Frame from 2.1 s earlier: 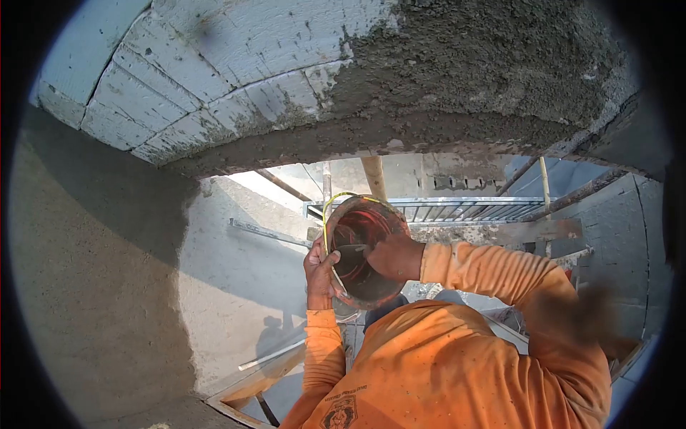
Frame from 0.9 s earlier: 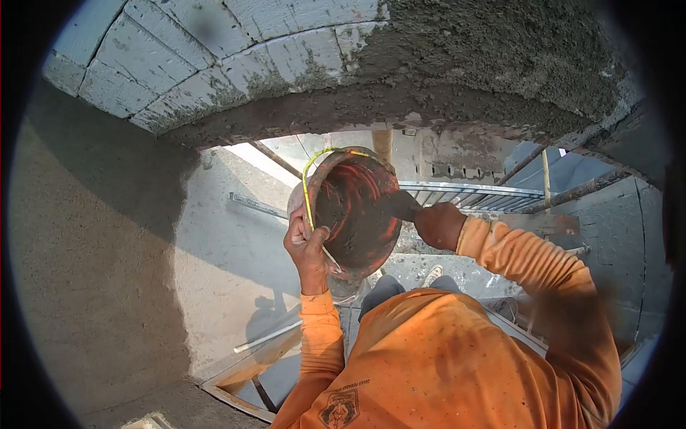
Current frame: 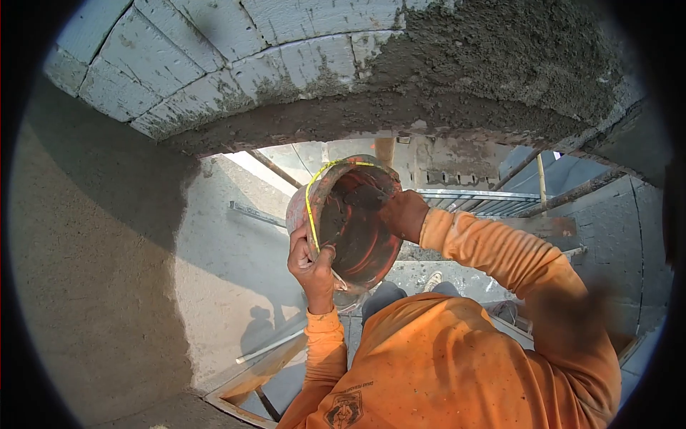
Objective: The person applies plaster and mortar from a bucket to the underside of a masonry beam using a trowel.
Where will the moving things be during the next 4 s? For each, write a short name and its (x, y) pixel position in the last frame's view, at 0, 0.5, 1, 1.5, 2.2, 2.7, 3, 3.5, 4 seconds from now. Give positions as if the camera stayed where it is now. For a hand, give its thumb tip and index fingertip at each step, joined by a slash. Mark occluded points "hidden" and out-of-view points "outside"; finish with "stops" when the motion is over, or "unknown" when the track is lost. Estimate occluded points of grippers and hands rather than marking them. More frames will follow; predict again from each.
orange bucket with yellow handle: (347, 222) (342, 215) (351, 220) (364, 220) (351, 229) (347, 236) (346, 243) (342, 231) (342, 230)
steel trowel with wooden handle: (375, 202) (388, 252) (370, 190) (346, 209) (366, 227) (347, 220) (364, 202) (341, 202) (349, 231)
left hand: (328, 250)/(317, 257) (323, 247)/(316, 249) (312, 246)/(296, 215) (313, 239)/(304, 210) (298, 245)/(290, 217) (302, 235)/(298, 209) (308, 235)/(302, 214) (311, 238)/(303, 210) (298, 245)/(292, 241)
right hand: (388, 223)/(393, 222) (408, 258)/(407, 263) (387, 216)/(392, 210) (381, 244)/(379, 235) (399, 241)/(399, 238) (378, 242)/(378, 234) (381, 214)/(380, 205) (367, 229)/(367, 224) (374, 251)/(375, 243)

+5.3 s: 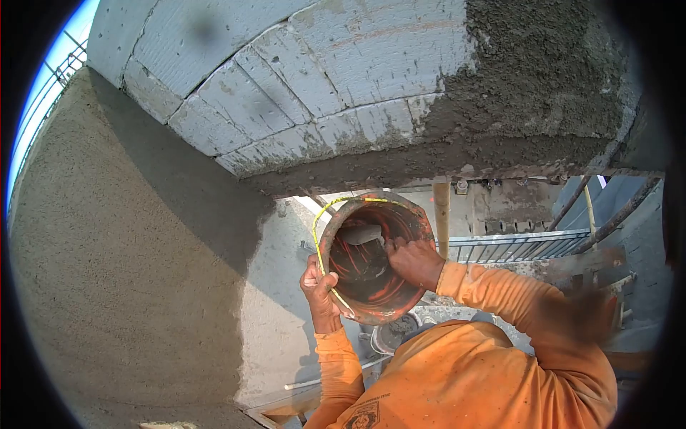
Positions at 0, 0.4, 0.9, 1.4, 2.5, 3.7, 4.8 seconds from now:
orange bucket with yellow handle: (376, 256) (370, 253) (368, 250) (366, 250) (393, 252) (425, 254) (350, 297)
steel trowel with wooden handle: (368, 235) (364, 248) (380, 264) (374, 262) (405, 269) (423, 250) (404, 276)
left hand: (336, 276)/(327, 249) (329, 272)/(323, 271) (338, 268)/(333, 271) (342, 269)/(334, 276) (383, 266)/(368, 275) (424, 260)/(407, 267) (335, 310)/(326, 296)
right hand: (403, 266)/(401, 257) (397, 272)/(394, 263) (401, 280)/(402, 278) (392, 284)/(394, 282) (423, 276)/(431, 278) (440, 269)/(442, 267) (454, 270)/(449, 264)

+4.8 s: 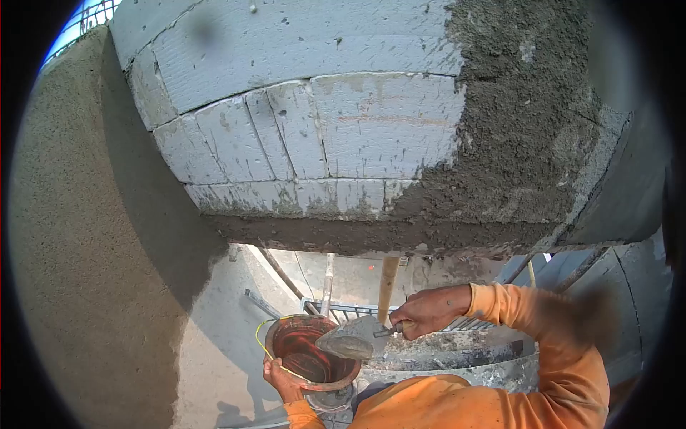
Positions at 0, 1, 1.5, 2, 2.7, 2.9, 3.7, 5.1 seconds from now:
orange bucket with yellow handle: (311, 352) (350, 345) (330, 358) (273, 400) (273, 408) (273, 408) hidden hidden
steel trowel with wooden handle: (360, 337) (504, 290) (478, 372) (470, 359) (454, 335) (467, 334) (467, 355) (411, 345)
left hand: (280, 362)/(272, 347) (310, 353)/(304, 347) (297, 384)/(294, 385) outside outside outside (362, 402)/(364, 402) (408, 366)/(398, 374)
right hand: (408, 334)/(402, 329) (512, 292)/(508, 298) (486, 386)/(486, 385) (495, 364)/(495, 361) (470, 341)/(474, 343) (480, 343)/(482, 345) (469, 364)/(470, 369) (462, 360)/(458, 365)

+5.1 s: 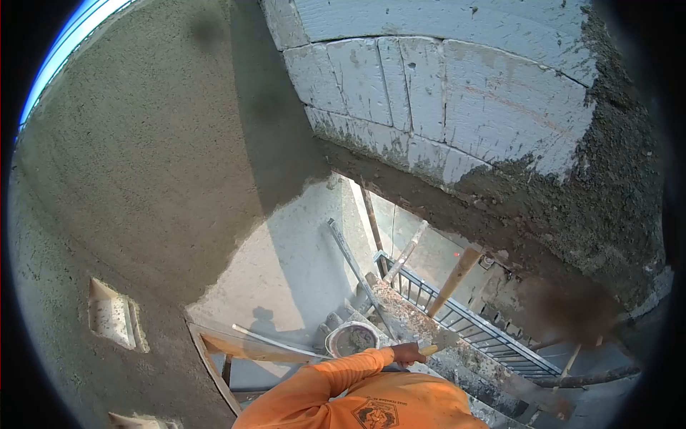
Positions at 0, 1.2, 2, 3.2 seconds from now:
steel trowel with wooden handle: (442, 342) (342, 209) (331, 194) (333, 199)
left hand: (426, 360)/(413, 362) (163, 191)/(137, 182) unknown
right hand: (472, 386)/(466, 387) (341, 221)/(337, 227) (328, 213)/(326, 217) (328, 218)/(326, 221)

